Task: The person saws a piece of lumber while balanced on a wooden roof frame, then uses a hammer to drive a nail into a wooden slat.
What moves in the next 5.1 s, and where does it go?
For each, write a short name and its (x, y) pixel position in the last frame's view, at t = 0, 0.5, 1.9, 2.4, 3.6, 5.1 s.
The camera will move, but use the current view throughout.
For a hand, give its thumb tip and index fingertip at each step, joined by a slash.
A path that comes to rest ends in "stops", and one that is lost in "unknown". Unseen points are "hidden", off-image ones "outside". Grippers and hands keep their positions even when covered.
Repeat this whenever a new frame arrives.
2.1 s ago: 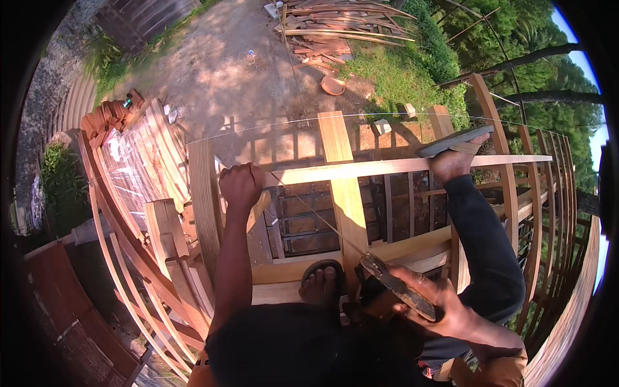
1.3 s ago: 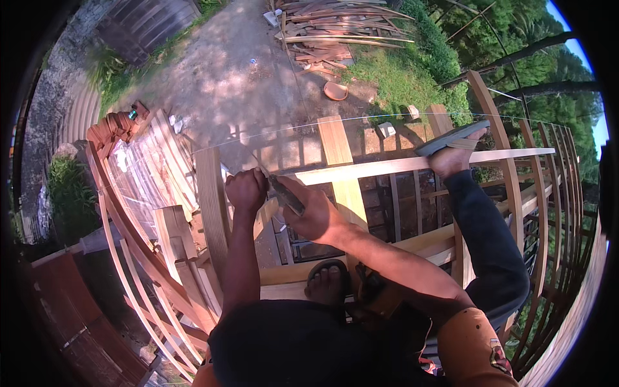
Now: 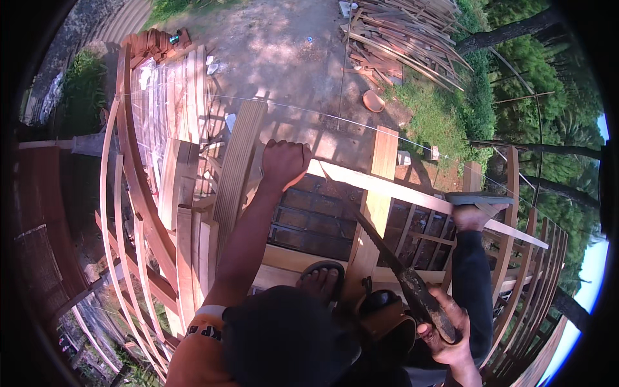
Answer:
hand saw: (395, 263) (386, 244) (395, 289) outside (161, 271) hidden
long pale wooden slat: (418, 197) (423, 202) (468, 195) stops
left hand: (304, 149)/(297, 160) (306, 151)/(300, 160) (287, 168)/(294, 158) unknown
right hand: (407, 313)/(417, 276) (395, 291)/(408, 254) (394, 330)/(407, 287) outside outside (503, 375)/(514, 366)

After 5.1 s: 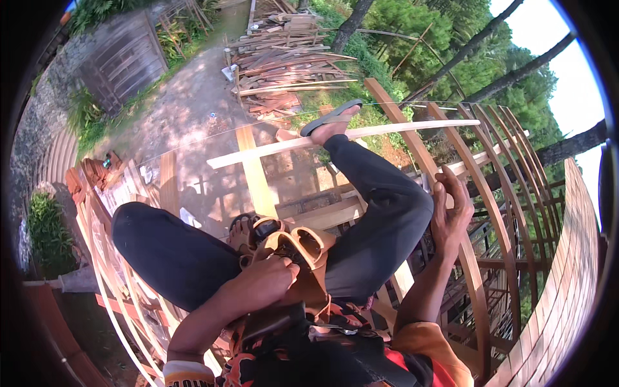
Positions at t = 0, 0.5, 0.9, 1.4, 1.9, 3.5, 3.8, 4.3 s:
long pale wooden slat: (340, 135) (340, 135) (340, 135) (340, 135) (340, 135) (370, 131) stops
hatchet-style hammer with wooden handle: hidden (432, 189) (432, 189) (426, 181) (423, 179) (418, 226) (413, 225) hidden
left hand: (287, 277)/(292, 269) (274, 261)/(275, 261) (276, 263)/(277, 259) (199, 268)/(206, 267) (125, 165)/(132, 169) (270, 154)/(260, 144) (261, 158)/(262, 151) (263, 156)/(262, 149)
right hand: (440, 184)/(445, 170) (419, 244)/(425, 242) (388, 223)/(395, 220) (390, 184)/(401, 183) (403, 190)/(414, 186) (385, 235)/(393, 237) (381, 235)/(391, 236) (380, 240)/(391, 238)

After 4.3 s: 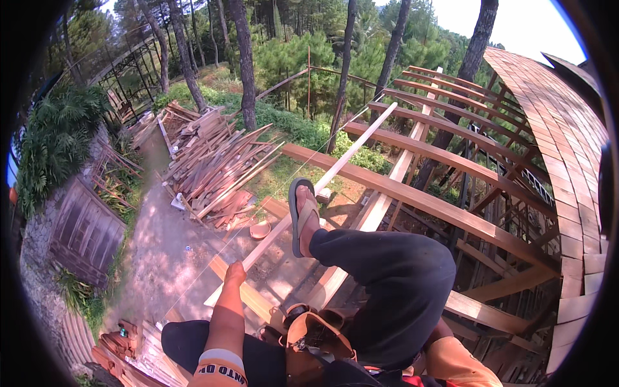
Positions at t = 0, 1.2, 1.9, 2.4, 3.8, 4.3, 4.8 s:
long pale wooden slat: (311, 193) (304, 207) (313, 205) (311, 199) (308, 198) (304, 204) (301, 216)
hatchet-style hammer with wooden handle: hidden (398, 241) (399, 240) (400, 239) (386, 234) hidden hidden
left hand: (244, 273)/(240, 267) (259, 263)/(249, 257) (236, 240)/(226, 244) (267, 232)/(257, 224) (280, 238)/(269, 237) (285, 235)/(273, 234) (288, 242)/(272, 233)
right hand: (381, 273)/(390, 264) (374, 278)/(383, 267) (381, 279)/(389, 268) (382, 274)/(391, 265) (383, 276)/(392, 266) (322, 245)/(325, 233) (310, 241)/(309, 231)

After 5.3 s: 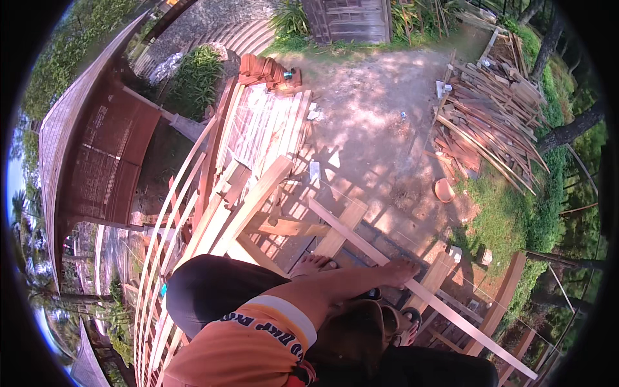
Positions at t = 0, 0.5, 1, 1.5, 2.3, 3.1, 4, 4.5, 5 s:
long pale wooden slat: (411, 283) (397, 264) (367, 238) (346, 220) (343, 215) (338, 220) (347, 212) (350, 219) (351, 218)
hatchet-style hammer with wooden handle: hidden (489, 314) (455, 291) (405, 254) (469, 297) (450, 283) (454, 279) (482, 321) (487, 322)
left hand: (400, 288)/(413, 267) (403, 277)/(413, 265) (348, 222)/(350, 211) (380, 243)/(386, 247) (318, 189)/(322, 194) (295, 186)/(298, 193) (305, 179)/(308, 185) stops
right hand: (391, 328)/(404, 318) (398, 320)/(408, 308) (439, 312)/(447, 298) (400, 284)/(410, 262) (480, 301)/(477, 297) (442, 300)/(453, 285) (452, 285)/(460, 283) (467, 312)/(472, 311) (483, 316)/(481, 314)

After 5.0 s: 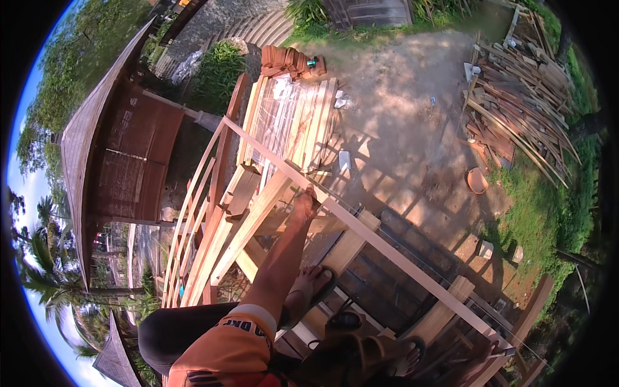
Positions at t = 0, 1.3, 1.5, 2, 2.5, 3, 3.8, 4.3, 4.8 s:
long pale wooden slat: (360, 228) (366, 245) (367, 251) (380, 261) (381, 260) (377, 255) (390, 261) (392, 262) (422, 275)
hatchet-style hammer with wooden handle: (495, 352) (490, 357) (491, 355) (479, 351) (487, 343) (488, 343) (481, 330) (478, 332) (477, 325)
left hand: (309, 184)/(311, 188) (299, 180)/(304, 181) (294, 180)/(300, 182) (293, 177)/(297, 179) (289, 175)/(295, 176) (295, 177)/(301, 178) (294, 179)/(300, 178) (296, 178)/(302, 177) (359, 189)/(362, 194)
right hand: (492, 347)/(492, 341) (489, 350)/(491, 337) (490, 348)/(490, 338) (464, 348)/(475, 342) (469, 339)/(474, 335) (471, 343)/(476, 339) (465, 337)/(484, 325) (464, 339)/(484, 327) (463, 338)/(478, 328)

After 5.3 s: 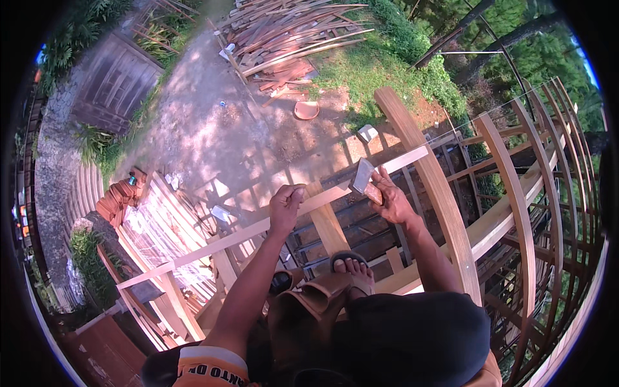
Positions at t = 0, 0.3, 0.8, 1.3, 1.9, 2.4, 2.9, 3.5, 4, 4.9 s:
long pale wooden slat: (271, 223) (264, 226) (263, 227) (259, 228) (260, 227) (251, 233) stops
hatchet-style hammer with wooden handle: (367, 184) (368, 185) (360, 180) (327, 190) (329, 199) (338, 189) (324, 197) (334, 203) (369, 172) (331, 147)
small metal nail: (291, 197) (299, 204) (309, 203) (314, 201) (317, 202) (310, 203) stops
left hand: (302, 190)/(305, 187) (307, 197)/(308, 192) (316, 198)/(315, 198) (320, 201)/(317, 202) (321, 202)/(319, 202) (285, 198)/(280, 191) (278, 200)/(266, 190) (283, 204)/(275, 198) stops
right hand: (374, 205)/(369, 187) (377, 206)/(369, 183) (359, 215)/(365, 196) (344, 218)/(337, 188) (347, 225)/(341, 201) (353, 220)/(350, 190) (346, 226)/(339, 196) (346, 230)/(347, 206) (337, 207)/(348, 189) (337, 201)/(349, 180)

